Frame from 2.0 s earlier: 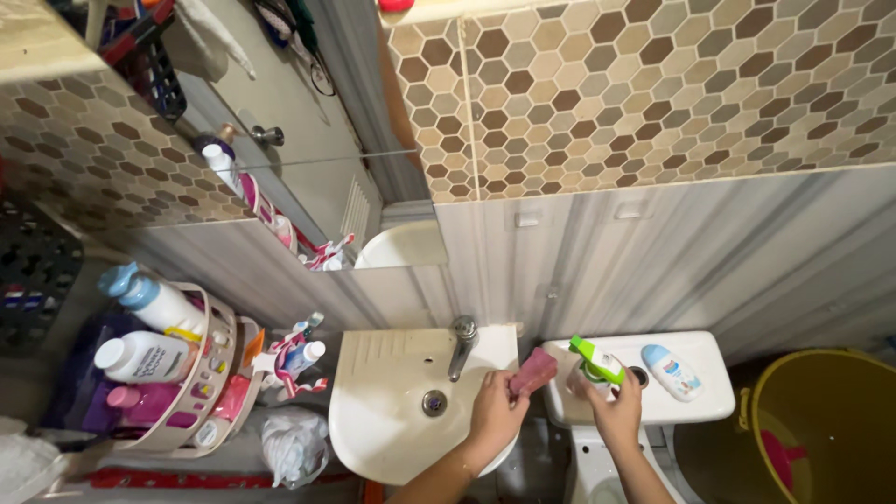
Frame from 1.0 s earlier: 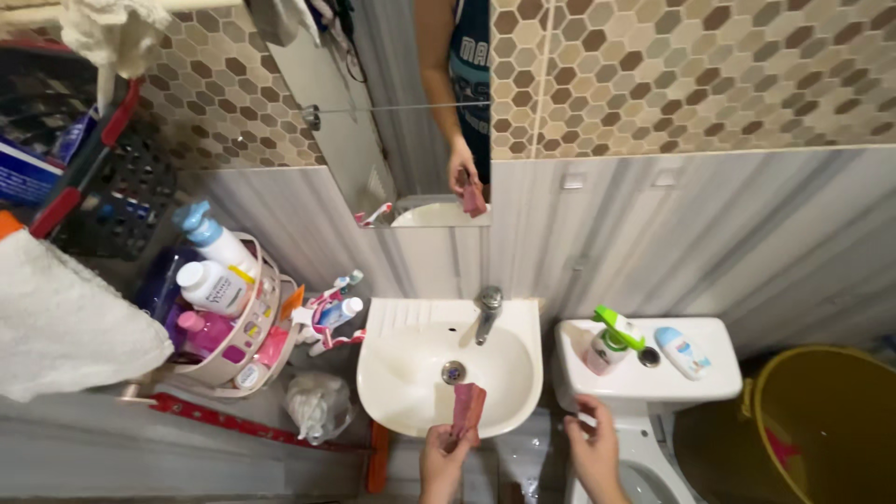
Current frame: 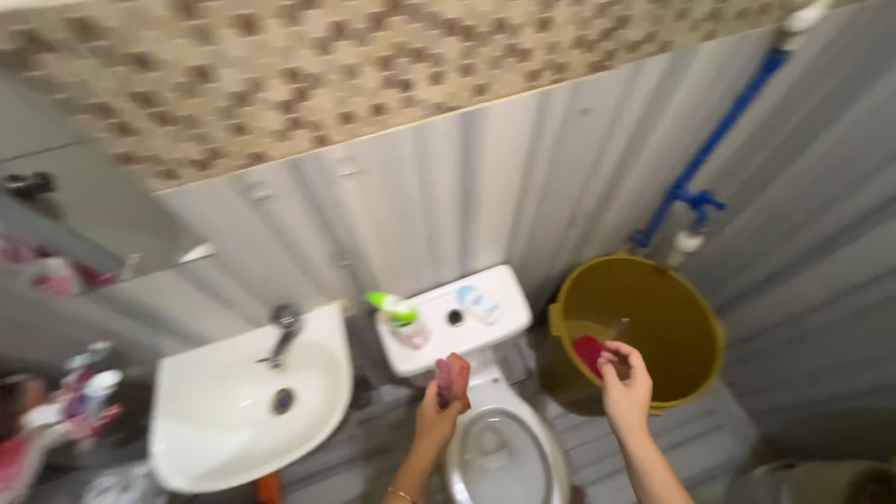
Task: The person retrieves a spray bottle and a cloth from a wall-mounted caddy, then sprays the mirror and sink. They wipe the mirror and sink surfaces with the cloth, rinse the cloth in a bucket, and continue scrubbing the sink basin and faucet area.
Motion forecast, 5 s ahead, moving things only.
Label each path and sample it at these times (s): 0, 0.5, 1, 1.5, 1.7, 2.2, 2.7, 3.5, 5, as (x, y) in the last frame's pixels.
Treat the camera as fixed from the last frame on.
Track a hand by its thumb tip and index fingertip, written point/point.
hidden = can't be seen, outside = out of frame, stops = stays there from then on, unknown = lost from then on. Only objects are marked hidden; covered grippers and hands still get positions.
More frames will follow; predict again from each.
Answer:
pink sponge cloth: (449, 379) (478, 369) (538, 328) (624, 319) (643, 325) (640, 335) (652, 332) (571, 413) (334, 374)
pink plastic water dipper: (589, 353) (589, 353) (589, 353) (691, 318) (706, 317) (713, 313) (702, 333) (816, 321) (231, 401)
left hand: (460, 399)/(453, 385) (494, 380)/(477, 372) (551, 339)/(531, 329) (626, 336)/(612, 317) (640, 341)/(628, 319) (636, 350)/(627, 328) (648, 345)/(637, 327) (582, 410)/(562, 394) (345, 374)/(330, 380)
right hand: (605, 364)/(609, 351) (633, 366)/(631, 361) (640, 357)/(641, 351) (660, 358)/(667, 353) (680, 367)/(678, 346) (685, 381)/(682, 369) (681, 403)/(675, 390) (725, 410)/(727, 394) (381, 364)/(389, 353)

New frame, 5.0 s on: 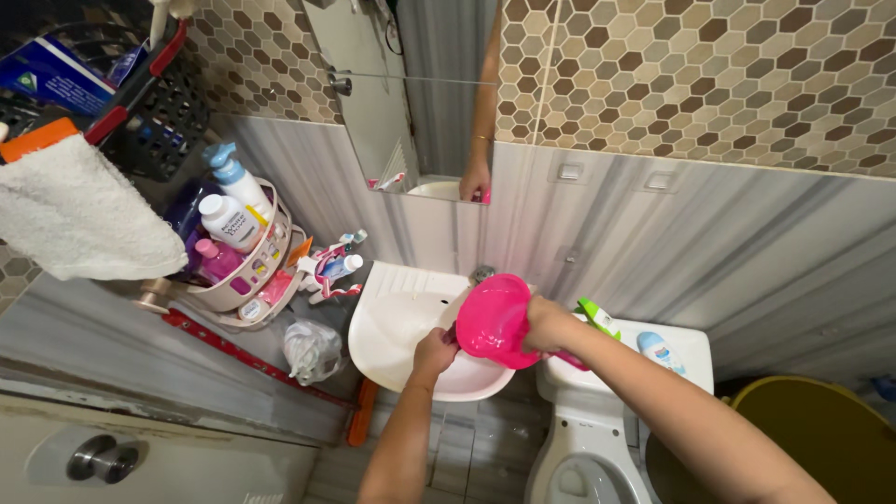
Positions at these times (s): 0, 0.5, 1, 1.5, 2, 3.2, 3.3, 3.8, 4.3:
pink sponge cloth: (452, 336) (445, 341) (434, 350) (441, 338) (460, 337) (443, 357) (442, 363) (440, 374) (450, 371)
pink plastic water dipper: (500, 322) (527, 313) (509, 298) (495, 304) (499, 302) (780, 381) (767, 380) (720, 363) (722, 367)
left hand: (463, 341)/(446, 340) (452, 342)/(438, 342) (430, 356)/(421, 349) (444, 357)/(424, 332) (460, 336)/(469, 327) (449, 355)/(446, 345) (450, 359)/(439, 343) (452, 369)/(428, 348) (459, 369)/(437, 348)
right hand: (525, 347)/(534, 340) (535, 295)/(530, 290) (529, 284)/(526, 283) (517, 311)/(515, 310) (511, 334)/(511, 329) (775, 431)/(796, 433) (761, 427)/(777, 427) (712, 405)/(730, 404) (707, 410)/(737, 412)

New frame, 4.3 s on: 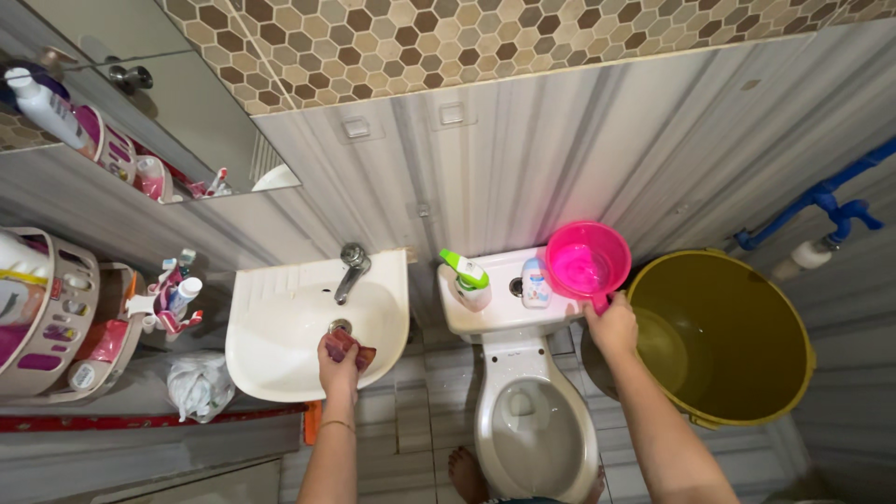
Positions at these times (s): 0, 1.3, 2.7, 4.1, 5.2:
pink sponge cloth: (349, 350) (317, 372) (320, 367) (260, 397) (297, 375)
spray bottle with green trigger: (469, 281) (430, 384) (377, 395) (404, 409) (417, 371)
pink plastic water dipper: (587, 260) (486, 327) stops
left hand: (357, 345)/(330, 333) (318, 368)/(298, 362) (320, 366)/(303, 355) (261, 394)/(237, 387) (300, 374)/(275, 361)
right hand: (587, 302)/(613, 293) (410, 337)/(407, 327) (345, 369)/(342, 357) (361, 390)/(353, 379) (393, 338)/(390, 323)

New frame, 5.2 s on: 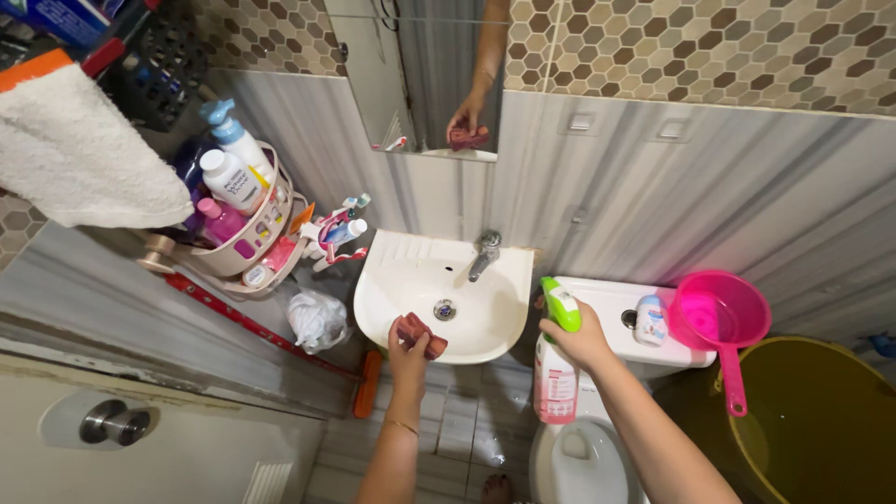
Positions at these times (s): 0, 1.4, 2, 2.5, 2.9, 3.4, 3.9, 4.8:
pink sponge cloth: (420, 336) (408, 330) (406, 325) (403, 328) (401, 330) (403, 330) (408, 332) (410, 338)
spray bottle with green trigger: (557, 364) (566, 324) (659, 225) (632, 253) (651, 245) (633, 277) (629, 293) (606, 343)
left hand: (426, 335)/(403, 317) (415, 330)/(390, 312) (412, 324)/(387, 305) (410, 327)/(384, 308) (406, 330)/(381, 312) (410, 329)/(385, 313) (415, 332)/(391, 315) (416, 338)/(391, 321)
right hand: (542, 327)/(542, 312) (525, 277)/(517, 246) (614, 154)/(618, 116) (583, 184)/(568, 119) (605, 175)/(599, 138) (578, 222)/(568, 167) (568, 235)/(554, 186) (552, 286)/(553, 256)

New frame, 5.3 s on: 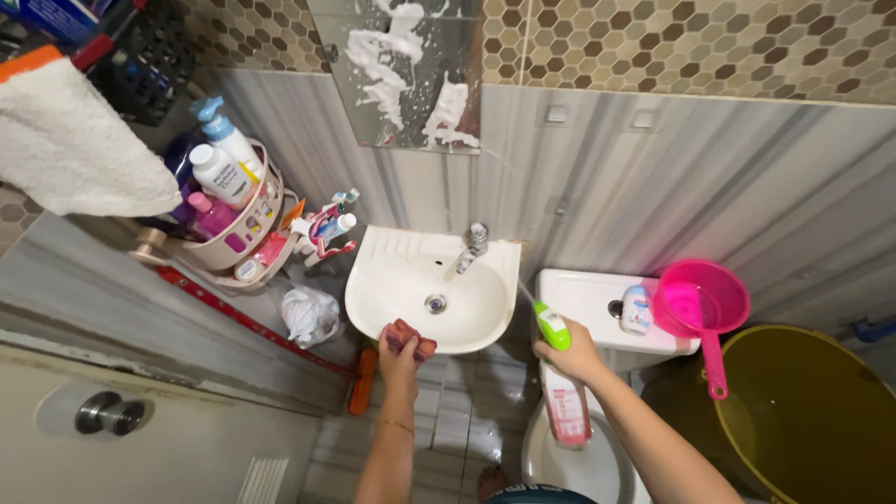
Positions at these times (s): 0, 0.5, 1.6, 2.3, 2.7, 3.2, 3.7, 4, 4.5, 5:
pink sponge cloth: (409, 340) (373, 348) (392, 341) (404, 279) (381, 235) (402, 240) (391, 236) (386, 229) (403, 229) (393, 227)
spray bottle with green trigger: (563, 389) (531, 416) (598, 298) (585, 288) stops
left hand: (414, 338)/(392, 325) (377, 345)/(355, 335) (394, 348)/(375, 326) (408, 282)/(389, 264) (388, 238)/(384, 229) (394, 257)/(385, 242) (371, 315)/(358, 300) (372, 308)/(361, 296) (241, 372)/(229, 374) (150, 411)/(124, 399)
right hand: (539, 346)/(541, 333) (493, 381)/(489, 373) (592, 286)/(621, 277) (554, 336)/(579, 322) (499, 297)/(502, 276) (416, 254)/(412, 243) (383, 240)/(386, 238) (391, 244)/(386, 239) (414, 248)/(405, 238) (402, 241)/(387, 237)

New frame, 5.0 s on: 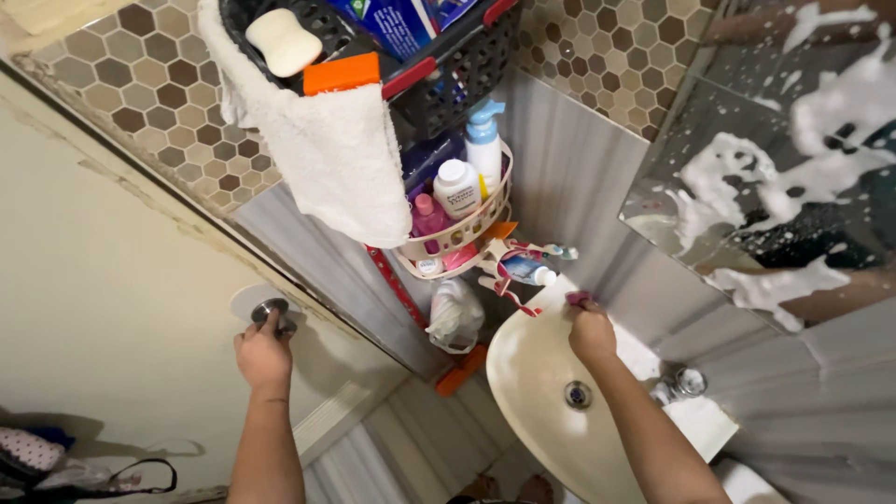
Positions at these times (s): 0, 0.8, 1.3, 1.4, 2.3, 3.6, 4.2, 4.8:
pink sponge cloth: (580, 301) (573, 294) (567, 298) (583, 311) (523, 318) (514, 377) (503, 392) (545, 438)
left hand: (287, 333)/(276, 312) (389, 346)/(386, 326) (487, 386)/(479, 345) (488, 385)/(480, 342) (488, 403)/(482, 345) (486, 409)/(485, 349) stops
right hand: (580, 322)/(567, 306) (572, 309)/(568, 290) (559, 312)/(562, 309) (574, 329)/(579, 325) (519, 328)/(521, 313) (512, 392)/(506, 373) (506, 410)/(496, 391) (542, 439)/(538, 429)

